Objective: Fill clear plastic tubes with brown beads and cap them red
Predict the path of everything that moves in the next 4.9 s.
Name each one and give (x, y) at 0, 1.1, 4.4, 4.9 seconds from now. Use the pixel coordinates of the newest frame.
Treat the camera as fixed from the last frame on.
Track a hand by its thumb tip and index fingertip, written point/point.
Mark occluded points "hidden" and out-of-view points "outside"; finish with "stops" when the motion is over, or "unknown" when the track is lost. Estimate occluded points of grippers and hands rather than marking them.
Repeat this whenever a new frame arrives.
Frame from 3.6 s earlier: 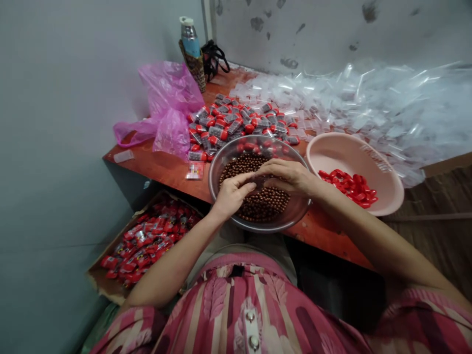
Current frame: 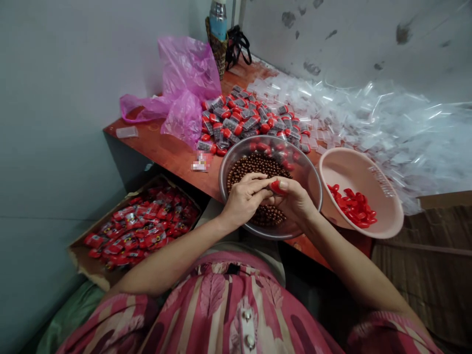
left hand: (270, 190)/(279, 183) (261, 175)/(262, 166) unknown
right hand: (277, 184)/(271, 187) (332, 170)/(325, 173) unknown

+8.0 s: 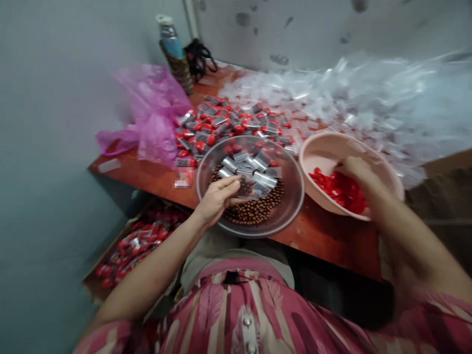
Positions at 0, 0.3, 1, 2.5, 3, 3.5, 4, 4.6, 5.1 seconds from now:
clear plastic tube: (244, 187) (238, 189) (252, 196) (244, 194) (240, 192) (236, 189) (244, 155) (252, 124) hidden
red cap: hidden (337, 150) (261, 197) (249, 192) (250, 201) (243, 180) (248, 193) (254, 111) hidden
left hand: (244, 183)/(248, 180) (224, 169)/(248, 181) (247, 201)/(255, 189) (244, 199)/(252, 189) (243, 205)/(252, 196) (233, 191)/(242, 177) (240, 200)/(248, 188) (236, 189)/(236, 173) (239, 189)/(240, 180)

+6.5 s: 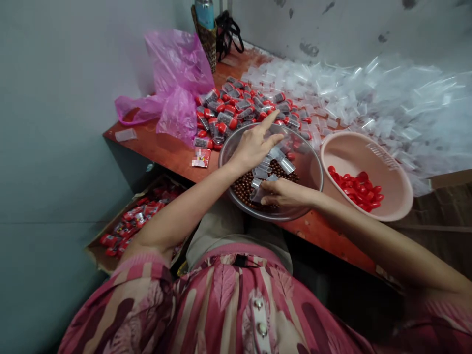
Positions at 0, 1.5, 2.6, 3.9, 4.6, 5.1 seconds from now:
bunch of clear plastic tubes: (271, 161) (265, 152) stops
clear plastic tube: (260, 193) (272, 175) (269, 185) (272, 170) (266, 171) (264, 176)
left hand: (280, 134)/(279, 112) (269, 178)/(277, 175) (270, 188)/(269, 181) (276, 176)/(275, 167) (269, 177)/(275, 169) (266, 180)/(275, 174)
right hand: (265, 198)/(266, 195) (280, 181)/(266, 168) (277, 194)/(271, 188) unknown

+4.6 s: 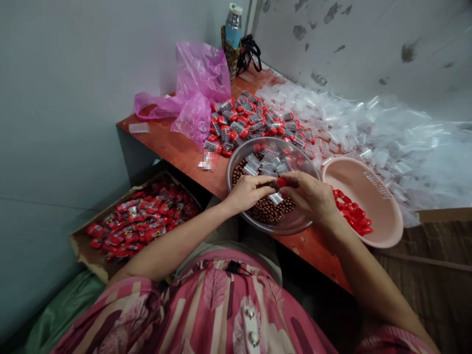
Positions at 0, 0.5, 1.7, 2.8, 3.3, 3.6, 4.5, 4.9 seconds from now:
clear plastic tube: hidden hidden hidden hidden hidden (275, 190) (283, 193) (284, 201)
left hand: (274, 190)/(281, 183) (271, 192)/(280, 188) (271, 188)/(278, 181) (272, 189)/(280, 181) (268, 181)/(275, 168) (266, 175)/(267, 163) (274, 190)/(277, 191) (275, 138)/(275, 125)
right hand: (283, 187)/(281, 178) (279, 194)/(275, 190) (280, 189)/(278, 180) (288, 183)/(275, 181) (274, 169)/(265, 180) unknown

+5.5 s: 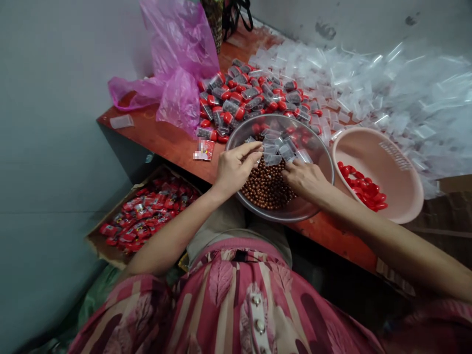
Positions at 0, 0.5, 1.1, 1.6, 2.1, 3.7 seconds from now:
clear plastic tube: (272, 183) (255, 180) (289, 171) (287, 172) (286, 171) (285, 175)
red cap: hidden hidden hidden hidden (358, 161) (297, 173)
left hand: (260, 153)/(263, 145) (252, 149)/(258, 142) (290, 177)/(288, 166) (288, 172)/(281, 166) (287, 172)/(283, 165) (285, 178)/(292, 169)
right hand: (285, 179)/(282, 181) (258, 187)/(256, 179) (292, 186)/(287, 170) (371, 169)/(364, 168) (358, 164)/(353, 163) (307, 174)/(292, 167)

